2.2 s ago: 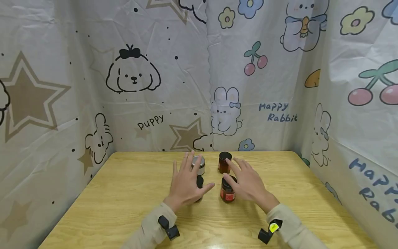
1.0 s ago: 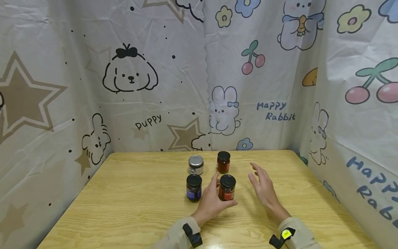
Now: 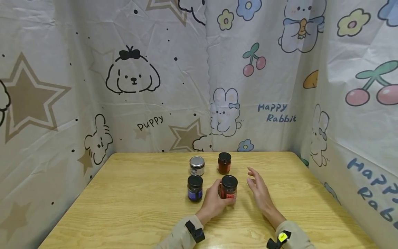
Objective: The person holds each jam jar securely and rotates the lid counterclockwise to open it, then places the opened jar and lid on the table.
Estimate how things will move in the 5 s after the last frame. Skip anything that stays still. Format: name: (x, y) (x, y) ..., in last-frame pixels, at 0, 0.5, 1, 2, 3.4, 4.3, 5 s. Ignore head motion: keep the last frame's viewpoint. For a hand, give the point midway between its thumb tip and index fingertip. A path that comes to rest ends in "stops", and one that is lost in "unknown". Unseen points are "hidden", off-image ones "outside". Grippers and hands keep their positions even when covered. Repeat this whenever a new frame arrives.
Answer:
glass jam jar with red label: (228, 190) (229, 186) (222, 173) (213, 168) stops
black jar lid with white inside: (229, 181) (230, 177) (224, 164) (223, 159) (222, 158) (221, 157) (224, 160)
left hand: (231, 189) (231, 183) (225, 171) (216, 165) stops
right hand: (247, 172) (245, 169) (241, 155) (219, 155) stops

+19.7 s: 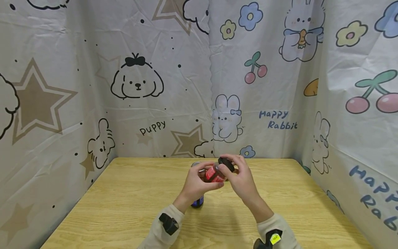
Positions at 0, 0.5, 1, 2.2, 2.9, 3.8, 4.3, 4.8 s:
black jar lid with white inside: (226, 165) (225, 163) (227, 165) (225, 163) (225, 163) (228, 160) (231, 158) (232, 158)
right hand: (218, 160) (221, 160) (219, 160) (220, 159) (221, 159) (225, 157) (229, 154) (232, 153)

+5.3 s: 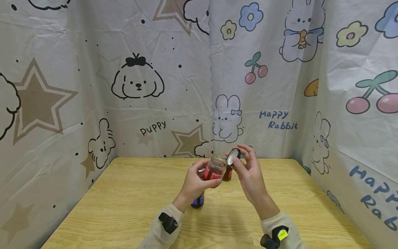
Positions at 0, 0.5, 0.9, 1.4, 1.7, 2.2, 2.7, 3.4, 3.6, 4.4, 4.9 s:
glass jam jar with red label: (215, 170) (214, 170) (213, 169) (216, 171) (217, 172) (220, 173) (226, 179) (233, 190) (235, 193) (234, 198) (232, 197)
black jar lid with white inside: (233, 156) (233, 156) (232, 159) (236, 164) (236, 167) (238, 169) (246, 173) (254, 183) (255, 186) (256, 194) (256, 199)
left hand: (217, 169) (217, 169) (216, 168) (219, 171) (220, 171) (223, 174) (229, 178) (236, 187) (237, 190) (236, 195) (235, 194)
right hand: (234, 152) (233, 153) (233, 158) (235, 161) (234, 164) (235, 166) (243, 169) (250, 179) (251, 181) (253, 188) (251, 191)

